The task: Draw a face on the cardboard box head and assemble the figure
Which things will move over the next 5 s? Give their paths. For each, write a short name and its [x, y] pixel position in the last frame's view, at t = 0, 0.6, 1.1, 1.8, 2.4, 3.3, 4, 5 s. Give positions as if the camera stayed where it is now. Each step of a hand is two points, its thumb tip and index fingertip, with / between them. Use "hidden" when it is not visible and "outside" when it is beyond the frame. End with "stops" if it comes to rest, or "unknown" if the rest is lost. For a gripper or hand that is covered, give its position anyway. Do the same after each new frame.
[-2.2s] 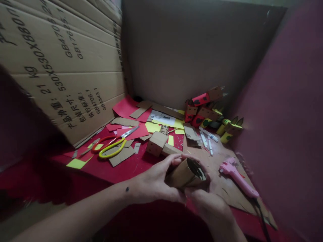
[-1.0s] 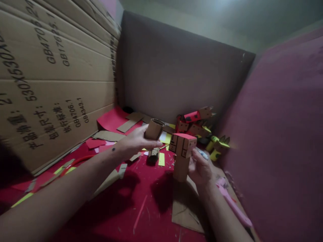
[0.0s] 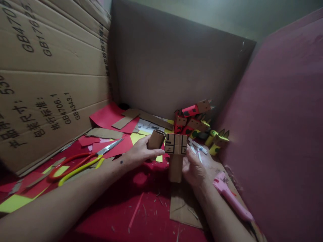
brown cardboard tube: [156, 140] [158, 142] [160, 147] [159, 150] [159, 152] [154, 136] [152, 134] [162, 159]
cardboard box head with red top: [176, 150] [180, 149] [180, 151] [178, 152] [177, 153] [191, 143] [197, 150] [196, 149]
left hand: [166, 152]/[159, 146] [159, 153]/[161, 144] [159, 159]/[163, 141] [161, 156]/[163, 145] [160, 152]/[162, 147] [158, 138]/[161, 132] [152, 127]/[158, 131] [158, 171]/[167, 158]
right hand: [186, 148]/[180, 140] [183, 157]/[186, 139] [182, 161]/[183, 139] [180, 163]/[180, 143] [180, 164]/[180, 145] [190, 152]/[197, 137] [195, 159]/[198, 144] [235, 204]/[230, 190]

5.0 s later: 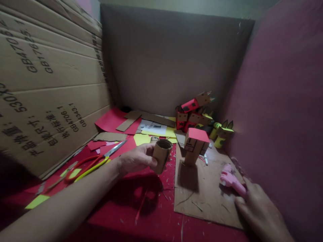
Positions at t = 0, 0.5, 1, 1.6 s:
brown cardboard tube: [161, 155] [162, 158] [165, 162] [166, 164]
pink hot glue gun: [234, 183] [223, 183] [206, 183] hidden
left hand: [157, 167]/[167, 154] [159, 178]/[167, 160] [163, 181]/[173, 160] [164, 181]/[174, 163]

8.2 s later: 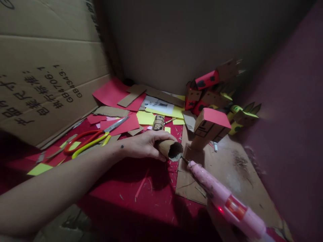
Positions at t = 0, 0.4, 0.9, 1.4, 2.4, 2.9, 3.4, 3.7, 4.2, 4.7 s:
pink hot glue gun: [224, 199] [224, 199] [224, 199] [225, 197] [222, 204] [221, 207] stops
right hand: [211, 205]/[210, 181] [213, 209]/[211, 184] [214, 208]/[211, 184] [215, 208]/[214, 184] [210, 214]/[207, 187] [204, 187]/[198, 177] [208, 215]/[206, 188] stops

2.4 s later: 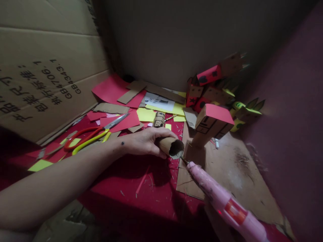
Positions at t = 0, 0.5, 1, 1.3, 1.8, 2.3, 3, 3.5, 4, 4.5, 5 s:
pink hot glue gun: [224, 201] [222, 203] [223, 202] [222, 204] [222, 203] [223, 204] [225, 205] [220, 206] stops
right hand: [211, 210]/[208, 184] [206, 184]/[199, 173] [209, 211]/[207, 185] [209, 211]/[207, 186] [209, 213]/[208, 186] [210, 212]/[208, 187] [196, 174]/[188, 166] [192, 183]/[186, 174] [192, 175]/[188, 170] [189, 182]/[186, 171] [204, 218]/[202, 192]

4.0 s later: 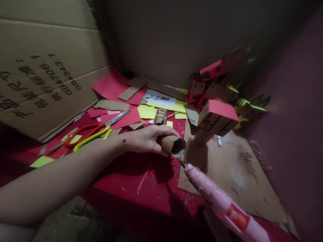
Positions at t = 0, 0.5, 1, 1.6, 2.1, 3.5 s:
right hand: [194, 173]/[190, 167] [191, 179]/[187, 168] [207, 215]/[204, 190] [208, 219]/[207, 192] [205, 210]/[202, 186] [202, 212]/[199, 190]

